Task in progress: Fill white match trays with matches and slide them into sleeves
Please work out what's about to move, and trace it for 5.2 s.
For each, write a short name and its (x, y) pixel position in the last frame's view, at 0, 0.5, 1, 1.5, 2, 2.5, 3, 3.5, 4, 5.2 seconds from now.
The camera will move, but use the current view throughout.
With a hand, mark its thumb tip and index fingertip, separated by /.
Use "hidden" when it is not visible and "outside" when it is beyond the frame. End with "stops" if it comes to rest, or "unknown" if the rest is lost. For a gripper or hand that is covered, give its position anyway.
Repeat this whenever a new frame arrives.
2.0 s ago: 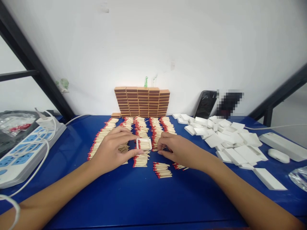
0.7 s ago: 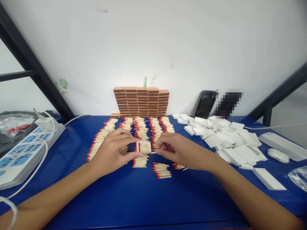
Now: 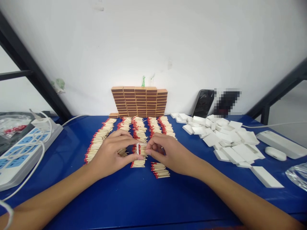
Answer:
left hand: (143, 158)/(142, 143) (142, 157)/(142, 143) (139, 153)/(140, 143) stops
right hand: (148, 149)/(149, 152) (149, 156)/(149, 146) (162, 148)/(165, 149) (164, 149)/(163, 151) (165, 152)/(168, 154) (164, 148)/(166, 153) (164, 152)/(167, 156) (162, 152)/(165, 155) (162, 153)/(165, 157) (161, 149)/(162, 152)

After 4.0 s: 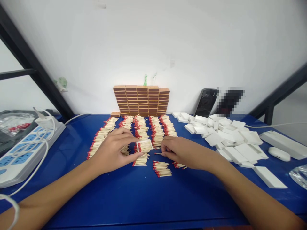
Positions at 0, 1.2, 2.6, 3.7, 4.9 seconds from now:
pinch of red-tipped matches: (158, 153) (157, 149) (155, 152) (147, 148) hidden
left hand: (141, 152)/(141, 142) (141, 153)/(141, 143) (141, 153)/(141, 143) (144, 158)/(146, 145) (141, 152)/(142, 142)
right hand: (164, 152)/(167, 156) (163, 148)/(164, 151) (160, 151)/(162, 153) (152, 147)/(153, 148) (160, 148)/(158, 152)

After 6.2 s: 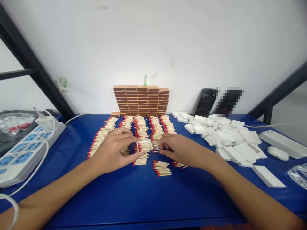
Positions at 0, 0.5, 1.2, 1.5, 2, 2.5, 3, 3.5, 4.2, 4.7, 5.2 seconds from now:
pinch of red-tipped matches: hidden hidden (157, 149) (157, 151) (147, 145) hidden hidden hidden hidden hidden hidden
pinch of red-tipped matches: hidden hidden hidden hidden hidden hidden hidden (156, 148) (148, 146) hidden hidden
left hand: (141, 152)/(141, 142) (141, 152)/(141, 143) (141, 152)/(141, 142) (141, 152)/(141, 143) (145, 158)/(145, 146) (141, 150)/(141, 140) (141, 149)/(140, 140) (142, 150)/(141, 141) (142, 153)/(142, 143) (144, 157)/(145, 145) (141, 150)/(140, 140)
right hand: (162, 151)/(165, 154) (162, 144)/(164, 148) (162, 150)/(165, 154) (162, 148)/(168, 154) (153, 146)/(154, 149) (155, 146)/(154, 149) (163, 147)/(162, 149) (161, 147)/(160, 149) (157, 144)/(159, 148) (155, 142)/(155, 144) (158, 145)/(158, 147)

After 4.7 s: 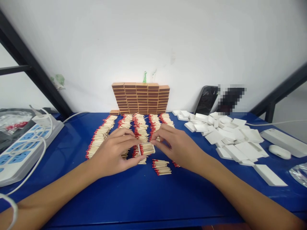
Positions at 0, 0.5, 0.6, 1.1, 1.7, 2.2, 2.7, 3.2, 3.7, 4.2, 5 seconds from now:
white match tray: (146, 149) (143, 142) (142, 142) (143, 143) (143, 143) (145, 147) (145, 149) (144, 144) (143, 144) (143, 143) (147, 151)
pinch of red-tipped matches: hidden hidden hidden (155, 146) (156, 144) (148, 143) (146, 148) hidden hidden hidden hidden
pinch of red-tipped matches: hidden hidden hidden hidden hidden hidden hidden hidden (154, 145) (155, 146) (146, 148)
left hand: (143, 156)/(144, 144) (140, 149)/(139, 139) (140, 149)/(139, 139) (140, 150)/(140, 140) (140, 150)/(140, 140) (142, 153)/(142, 143) (143, 155)/(144, 143) (141, 150)/(140, 140) (141, 151)/(140, 140) (141, 150)/(139, 140) (144, 158)/(145, 145)
right hand: (155, 141)/(154, 142) (158, 144)/(157, 146) (159, 144)/(159, 147) (160, 145)/(161, 148) (162, 142)/(163, 147) (154, 141)/(155, 144) (151, 146)/(152, 148) (159, 143)/(158, 145) (158, 145)/(158, 146) (160, 143)/(161, 147) (151, 148)/(152, 148)

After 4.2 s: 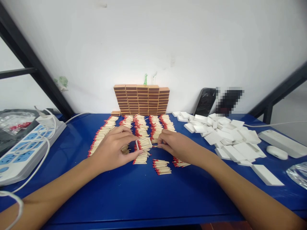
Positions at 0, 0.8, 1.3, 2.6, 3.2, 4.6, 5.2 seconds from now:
white match tray: (144, 144) (148, 151) (145, 145) stops
pinch of red-tipped matches: (155, 146) (147, 148) hidden hidden hidden hidden hidden
left hand: (141, 150)/(140, 141) (145, 158)/(146, 145) (142, 151)/(141, 141) stops
right hand: (160, 144)/(161, 147) (151, 148)/(153, 148) (159, 142)/(158, 144) (161, 146)/(160, 149) stops

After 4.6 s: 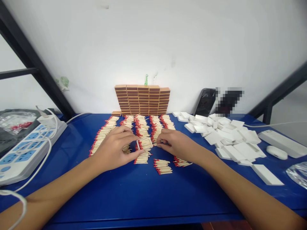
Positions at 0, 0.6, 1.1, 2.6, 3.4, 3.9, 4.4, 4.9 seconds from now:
white match tray: (145, 144) (145, 144) (147, 148) (145, 144) (145, 144) (149, 150) stops
pinch of red-tipped matches: hidden (155, 147) (148, 145) hidden hidden hidden hidden hidden
red-tipped match: hidden hidden hidden (151, 159) (152, 154) (147, 145) hidden hidden
left hand: (142, 150)/(141, 140) (142, 150)/(141, 140) (144, 154)/(144, 142) (143, 150)/(142, 140) (142, 150)/(141, 141) (145, 156)/(146, 145) (145, 157)/(147, 145) (145, 155)/(148, 143)
right hand: (159, 143)/(159, 146) (160, 145)/(160, 148) (155, 145)/(156, 147) (155, 154)/(158, 156) (156, 151)/(162, 155) (152, 146)/(154, 147) (152, 145)/(155, 147) (149, 143)/(150, 142)

